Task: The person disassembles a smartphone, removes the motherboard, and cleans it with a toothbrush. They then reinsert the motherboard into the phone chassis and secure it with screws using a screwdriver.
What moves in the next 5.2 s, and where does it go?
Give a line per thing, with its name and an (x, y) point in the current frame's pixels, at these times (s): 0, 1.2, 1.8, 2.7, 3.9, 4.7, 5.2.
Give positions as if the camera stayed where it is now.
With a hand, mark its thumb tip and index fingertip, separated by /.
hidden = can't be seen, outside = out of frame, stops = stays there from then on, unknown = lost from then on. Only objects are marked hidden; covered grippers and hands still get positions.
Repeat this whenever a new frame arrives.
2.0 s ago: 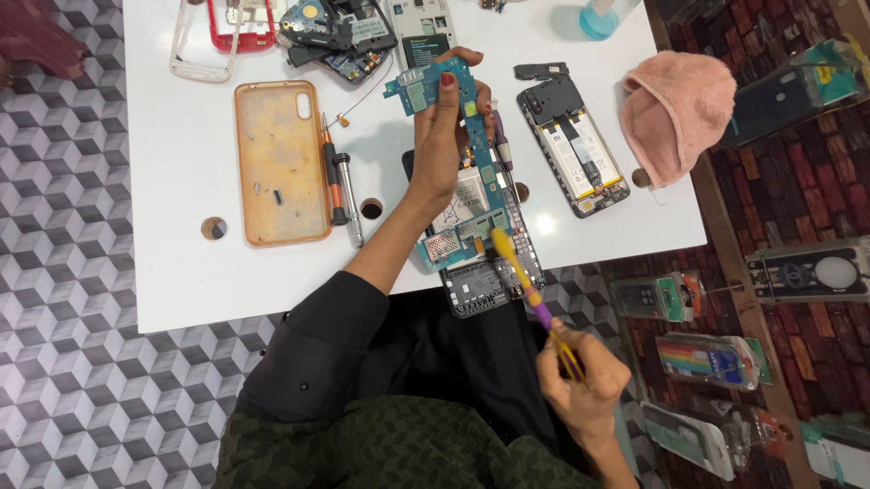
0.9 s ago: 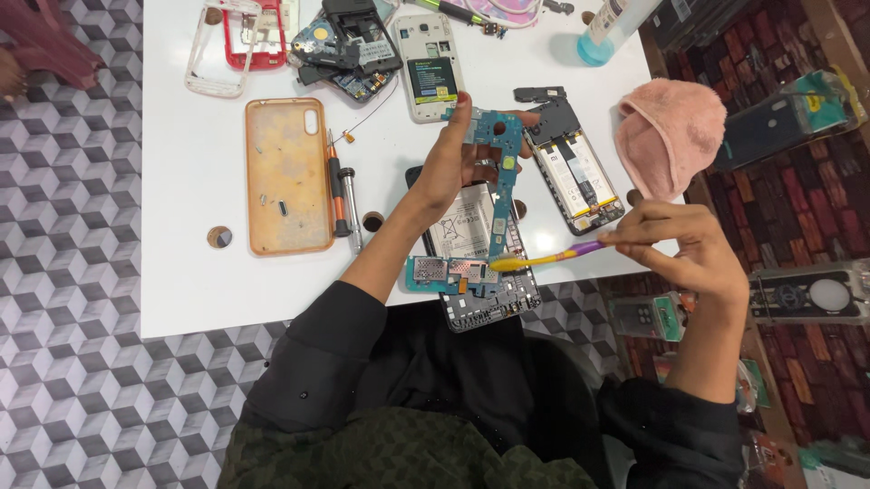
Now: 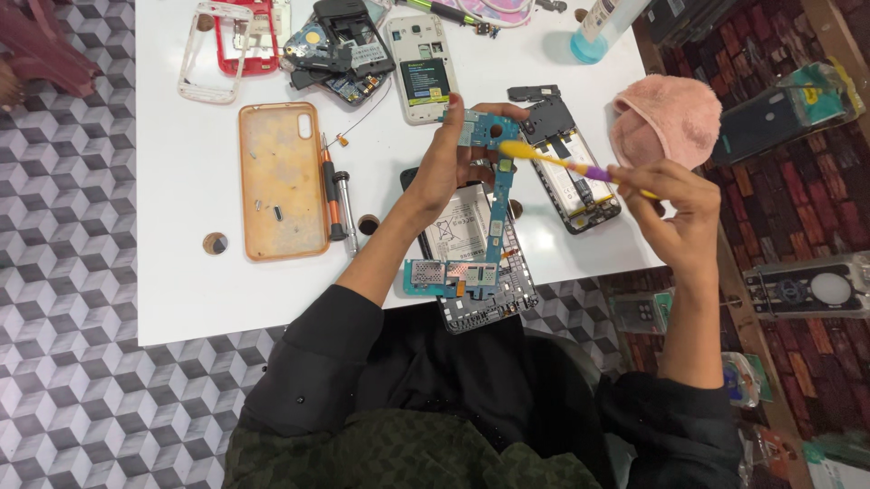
yellow and purple toothbrush: (578, 167) (523, 173) (517, 171) (636, 238) (526, 330) (547, 312) (563, 297)
blue C-shaped motherboard: (500, 204) (499, 204) (499, 205) (486, 193) (462, 197) stops
left hand: (451, 100)/(524, 122) (426, 96)/(525, 109) (427, 96)/(520, 101) (442, 99)/(483, 126) (481, 108)/(470, 109) stops
right hand: (623, 201)/(610, 186) (564, 206)/(556, 180) (545, 217)/(540, 186) (621, 297)/(630, 263) (554, 375)/(555, 338) (570, 363)/(572, 323) (562, 364)/(562, 323)

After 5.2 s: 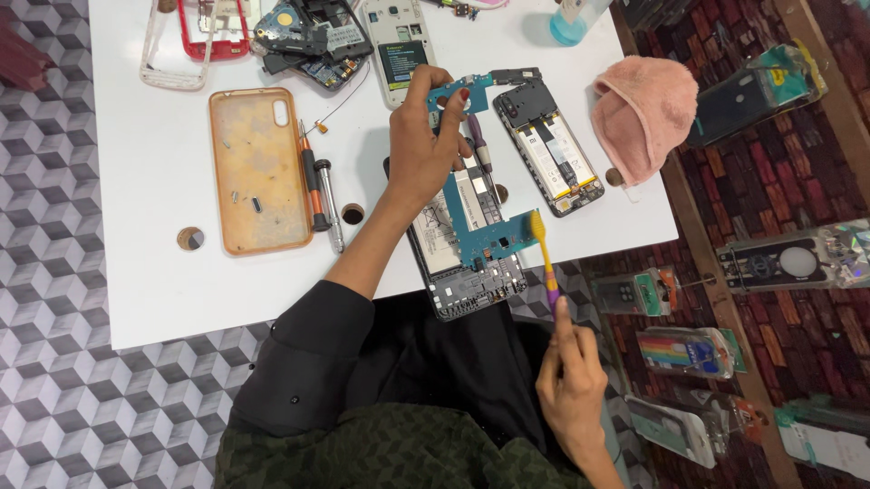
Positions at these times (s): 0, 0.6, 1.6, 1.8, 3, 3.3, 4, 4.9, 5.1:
yellow and purple toothbrush: (551, 280) (556, 298) (561, 291) (540, 289) (521, 220) (525, 204) (555, 172) (620, 203) (618, 223)
blue C-shaped motherboard: (449, 182) (448, 183) (449, 185) (450, 186) (462, 199) (464, 199) (467, 203) (471, 185) (486, 194)
left hand: (465, 93)/(454, 86) (463, 94)/(451, 90) (464, 94)/(455, 89) (465, 92)/(460, 81) (442, 83)/(505, 105) (440, 84)/(505, 110) (451, 88)/(503, 115) (486, 113)/(491, 84) (489, 119)/(493, 89)
right hand: (551, 346)/(551, 305) (561, 355)/(564, 315) (570, 345)/(575, 307) (553, 342)/(551, 305) (581, 225)/(555, 195) (586, 213)/(563, 189) (601, 211)/(584, 173) (590, 259)/(590, 234) (585, 272)/(575, 268)

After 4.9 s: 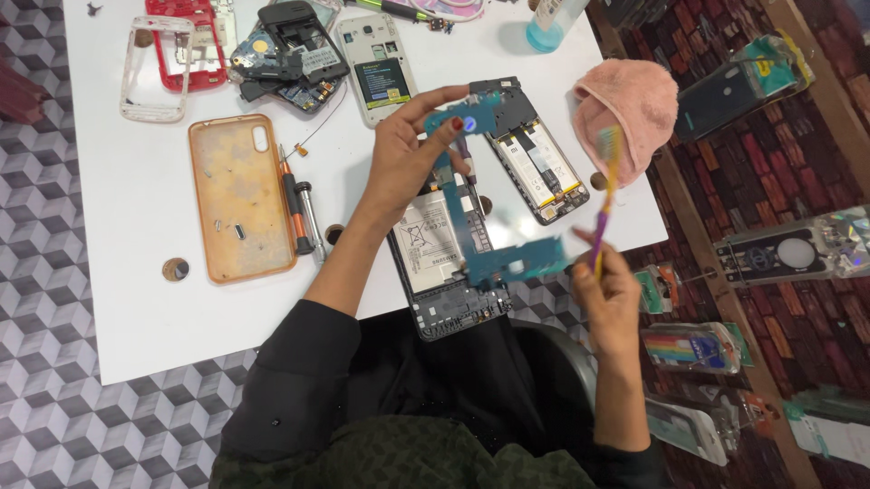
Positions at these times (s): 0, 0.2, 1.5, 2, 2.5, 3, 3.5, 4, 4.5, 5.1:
yellow and purple toothbrush: (605, 208) (604, 229) (494, 354) (487, 361) (474, 366) (463, 354) (470, 362) (464, 356) (511, 350) (522, 348)
blue C-shaped motherboard: (453, 200) (469, 207) (465, 204) (456, 217) stops
left hand: (462, 128)/(466, 98) (465, 134)/(469, 103) (386, 122)/(439, 129) (384, 127)/(427, 136) (376, 128)/(396, 142) stops
right hand: (578, 266)/(578, 240) (574, 279)/(564, 275) (525, 386)/(517, 357) (517, 394)/(507, 360) (507, 394)/(495, 361) (495, 389)/(482, 353) (497, 398)/(485, 368) (497, 389)/(483, 358) (525, 388)/(517, 359) (544, 378)/(538, 350)

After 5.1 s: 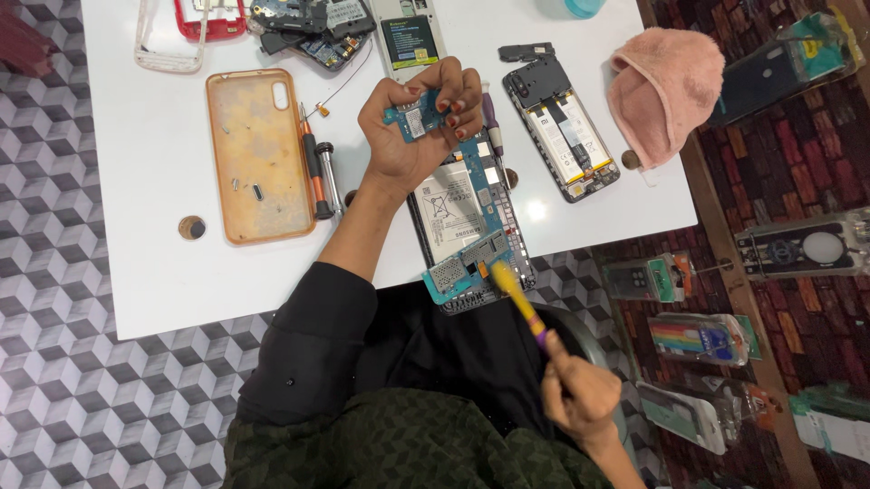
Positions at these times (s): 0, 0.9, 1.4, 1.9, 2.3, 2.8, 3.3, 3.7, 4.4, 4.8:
yellow and purple toothbrush: (537, 327) (526, 295) (556, 238) (558, 189) (556, 156) (546, 180) (556, 139) (540, 125) (475, 164) (476, 154)
left hand: (410, 89)/(428, 105) (413, 87)/(429, 106) (416, 89)/(431, 109) (423, 94)/(478, 94) (425, 99)/(504, 63) (428, 100)/(510, 54) (429, 102)/(511, 61) (404, 61)/(505, 43) (382, 46)/(506, 40) (381, 46)/(506, 40)
right hand: (558, 358)/(554, 330) (546, 336)/(543, 304) (608, 264)/(578, 227) (595, 190)/(573, 173) (599, 174)/(576, 153) (603, 171)/(566, 153) (602, 160)/(570, 141) (584, 155)/(561, 122) (524, 207)/(503, 163) (518, 210)/(496, 162)

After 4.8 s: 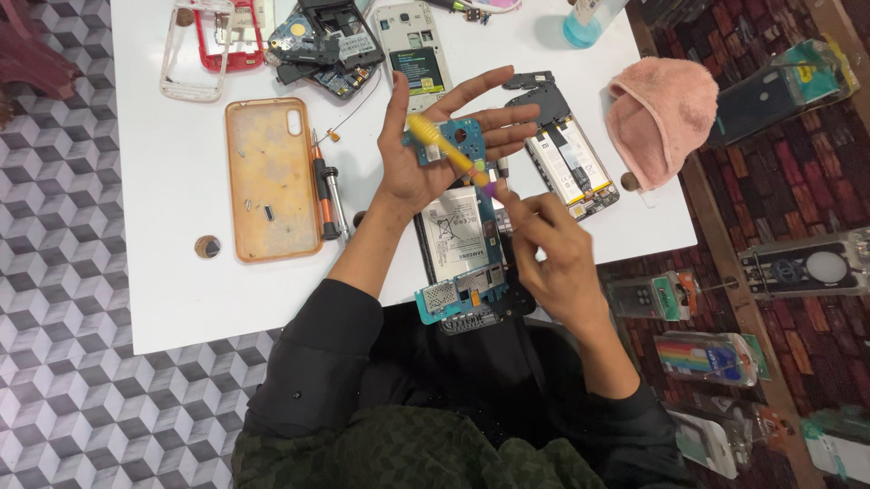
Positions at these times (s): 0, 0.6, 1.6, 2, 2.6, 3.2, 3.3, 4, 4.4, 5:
yellow and purple toothbrush: (480, 178) (536, 191) (636, 192) (628, 193) (621, 193) (621, 192) (629, 194) (494, 240) (482, 247) (550, 269)
blue C-shaped motherboard: (485, 206) (486, 205) (325, 63) (369, 56) (358, 75) (364, 81) stops
left hand: (390, 79)/(508, 72) (386, 80)/(498, 82) (226, 74)/(226, 77) (314, 53)/(306, 14) (298, 87)/outside (401, 118)/(405, 85) (455, 187)/(461, 149) (484, 196)/(485, 181) (486, 190)/(486, 181) (502, 216)/(507, 176)
right hand: (521, 231)/(499, 185) (563, 238)/(553, 202) (614, 243)/(637, 213) (609, 243)/(632, 212) (607, 241)/(625, 209) (604, 242)/(628, 213) (602, 244)/(632, 215) (502, 269)/(509, 252) (501, 268)/(507, 253) (564, 307)/(564, 266)

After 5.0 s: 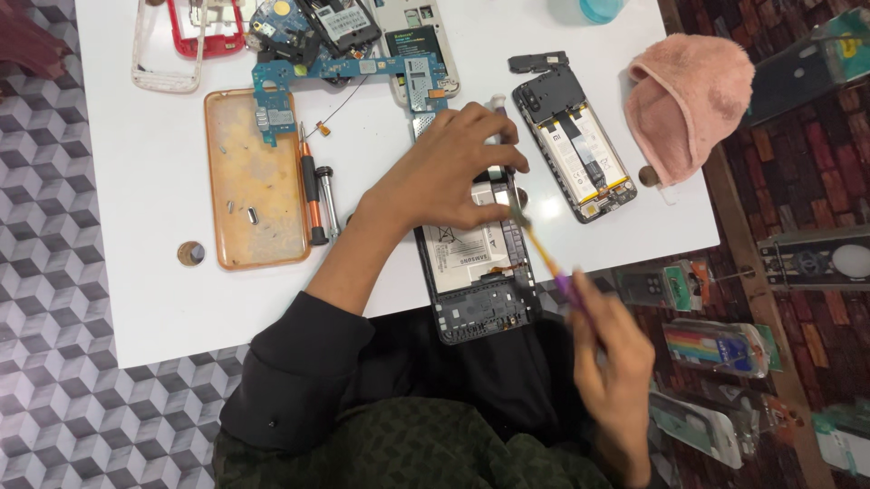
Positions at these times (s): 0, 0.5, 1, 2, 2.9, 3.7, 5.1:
yellow and purple toothbrush: (557, 276) (538, 380) (522, 380) (540, 371) (617, 350) (575, 262) (552, 196)
large black device chassis with white battery: (474, 249) (474, 248) (474, 245) (474, 239) (474, 245) (450, 250) (439, 253)
left hand: (506, 216)/(512, 173) (510, 227)/(497, 174) (509, 192)/(494, 166) (503, 182)/(485, 165) (508, 194)/(491, 169) (497, 223)/(507, 191) (416, 140)/(417, 132)
right hand: (571, 316)/(572, 274) (572, 414)/(564, 379) (526, 423)/(524, 383) (565, 404)/(555, 369) (632, 369)/(620, 337) (618, 272)/(604, 249) (583, 216)/(575, 192)

